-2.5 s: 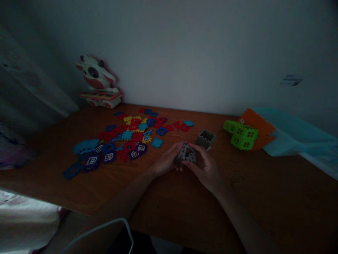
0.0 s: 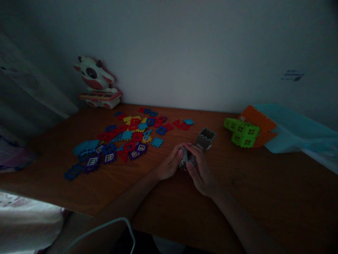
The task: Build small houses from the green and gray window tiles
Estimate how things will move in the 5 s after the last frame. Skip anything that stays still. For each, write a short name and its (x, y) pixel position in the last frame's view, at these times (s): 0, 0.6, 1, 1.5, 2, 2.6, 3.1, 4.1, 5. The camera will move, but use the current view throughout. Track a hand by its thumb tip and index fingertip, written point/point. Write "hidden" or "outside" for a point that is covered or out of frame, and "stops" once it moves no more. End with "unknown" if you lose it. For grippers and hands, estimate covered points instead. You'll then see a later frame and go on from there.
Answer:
small gray tile cube with white windows: (186, 157) (184, 149) (188, 150) (191, 151) (190, 153) (187, 156) (188, 158) (195, 157) (186, 149)
left hand: (182, 151)/(189, 145) (179, 140)/(184, 142) (186, 150)/(182, 140) (188, 156)/(187, 140) (192, 161)/(194, 145) (180, 151)/(185, 142) (180, 152)/(188, 148) (193, 168)/(193, 147) (177, 141)/(183, 145)
right hand: (188, 165)/(186, 146) (181, 162)/(190, 141) (190, 151)/(189, 142) (202, 150)/(194, 140) (199, 148)/(193, 144) (186, 160)/(185, 147) (189, 160)/(187, 149) (204, 154)/(194, 143) (190, 160)/(195, 139)

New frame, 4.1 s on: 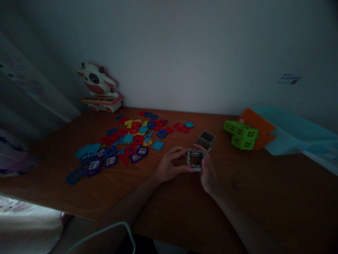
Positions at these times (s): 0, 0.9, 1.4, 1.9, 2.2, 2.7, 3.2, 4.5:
small gray tile cube with white windows: (195, 160) (186, 152) (187, 153) (186, 154) (186, 156) (191, 151) (187, 153) (184, 155)
left hand: (193, 171)/(193, 150) (177, 144)/(184, 148) (179, 145)/(188, 150) (180, 146)/(185, 147) (183, 149)/(184, 144) (181, 145)/(187, 150) (182, 148)/(185, 149) (178, 151)/(183, 151)
right hand: (203, 157)/(194, 146) (190, 163)/(195, 142) (192, 159)/(193, 145) (193, 157)/(193, 147) (190, 156)/(193, 151) (188, 160)/(194, 156) (186, 164)/(188, 155) (193, 157)/(191, 152)

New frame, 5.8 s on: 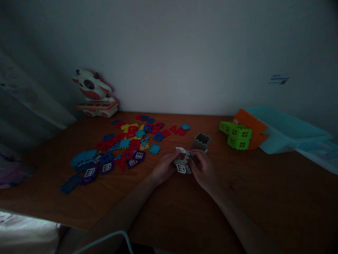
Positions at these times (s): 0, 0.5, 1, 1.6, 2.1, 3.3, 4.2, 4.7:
small gray tile cube with white windows: (183, 162) (186, 156) (187, 157) (183, 160) (183, 158) (178, 154) (178, 158) (179, 158)
left hand: (179, 151)/(184, 157) (182, 159)/(182, 148) (186, 167)/(184, 151) (179, 152)/(180, 152) (179, 164)/(182, 148) (171, 145)/(174, 149) (172, 144)/(176, 154) (172, 144)/(178, 152)
right hand: (189, 156)/(188, 155) (191, 152)/(190, 154) (193, 151)/(191, 154) (190, 157)/(191, 147) (190, 158)/(189, 149) (181, 164)/(188, 146) (179, 169)/(186, 147) (180, 168)/(183, 151)

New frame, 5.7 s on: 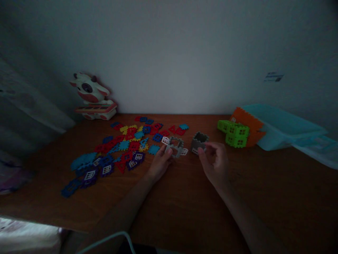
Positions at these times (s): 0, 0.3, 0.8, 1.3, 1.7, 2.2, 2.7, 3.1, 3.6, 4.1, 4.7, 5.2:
small gray tile cube with white windows: (175, 147) (171, 146) (169, 144) (167, 144) (167, 143) (168, 144) (172, 142) (174, 146) (166, 140) (163, 141) (171, 142) (183, 150)
tall gray tile box: (199, 143) (199, 143) (198, 148) (190, 156) (188, 156) (195, 148) (200, 149) (200, 150) (182, 159) (181, 160) (183, 169) (183, 169)
left hand: (172, 149)/(174, 145) (167, 145)/(171, 147) (163, 143)/(168, 143) (158, 139)/(166, 142) (160, 139)/(167, 143) (160, 141)/(167, 144) (173, 149)/(172, 145) (177, 157)/(175, 144) (165, 144)/(167, 141) (169, 148)/(165, 140) (173, 155)/(166, 140) (178, 162)/(175, 145)
right hand: (201, 149)/(205, 143) (196, 150)/(213, 135) (189, 156)/(204, 137) (185, 163)/(190, 152) (184, 165)/(188, 150) (198, 144)/(197, 145) (205, 141)/(203, 143) (199, 145)/(206, 142) (182, 169)/(186, 147) (182, 167)/(185, 145) (187, 160)/(193, 141) (187, 163)/(195, 140)

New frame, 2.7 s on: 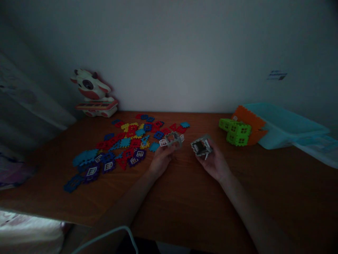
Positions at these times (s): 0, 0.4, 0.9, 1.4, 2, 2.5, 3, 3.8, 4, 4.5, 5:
small gray tile cube with white windows: (173, 140) (176, 144) (167, 137) (164, 139) (172, 140) (185, 147) (187, 147) (187, 148) stops
tall gray tile box: (202, 147) (202, 147) (184, 156) (184, 157) (185, 167) stops
left hand: (175, 146)/(173, 142) (179, 155)/(176, 141) (167, 141)/(169, 138) (171, 145)/(167, 137) (174, 152)/(168, 137) (180, 159)/(177, 143) (182, 157)/(181, 143) (181, 159)/(182, 146) (182, 159)/(182, 146) (183, 161)/(183, 147) (183, 162)/(181, 145)
right hand: (207, 139)/(204, 141) (200, 143)/(207, 140) (183, 166)/(187, 144) (183, 165)/(187, 142) (188, 157)/(195, 139) (189, 160)/(197, 137) (190, 159)/(194, 139) (198, 152)/(195, 140) (196, 151)/(194, 137) (198, 150)/(193, 139) (199, 150)/(193, 139)

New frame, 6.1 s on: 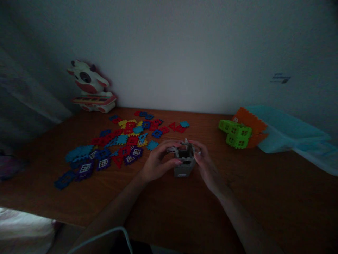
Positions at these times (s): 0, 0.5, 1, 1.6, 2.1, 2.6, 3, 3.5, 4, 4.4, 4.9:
small gray tile cube with white windows: (184, 154) (185, 153) (184, 153) (185, 154) (185, 154) (185, 154) (186, 155) (185, 153) (185, 153) (186, 151) (178, 138)
tall gray tile box: (183, 169) (183, 169) (183, 169) (183, 169) (183, 169) (183, 169) (183, 169) (183, 169) (183, 169) (183, 166) (179, 154)
left hand: (179, 162)/(181, 146) (178, 159)/(182, 142) (181, 157)/(182, 143) (182, 159)/(181, 144) (182, 159)/(181, 144) (183, 160)/(181, 145) (182, 160)/(181, 145) (181, 158)/(180, 148) (186, 175)/(180, 142) (184, 172)/(184, 151) (181, 154)/(174, 142)
right hand: (195, 154)/(189, 142) (196, 153)/(189, 141) (196, 155)/(188, 146) (197, 151)/(189, 147) (197, 151)/(190, 147) (197, 152)/(190, 149) (197, 152)/(190, 149) (197, 152)/(194, 146) (198, 150)/(196, 154) (199, 151)/(199, 145) (180, 161)/(188, 148)

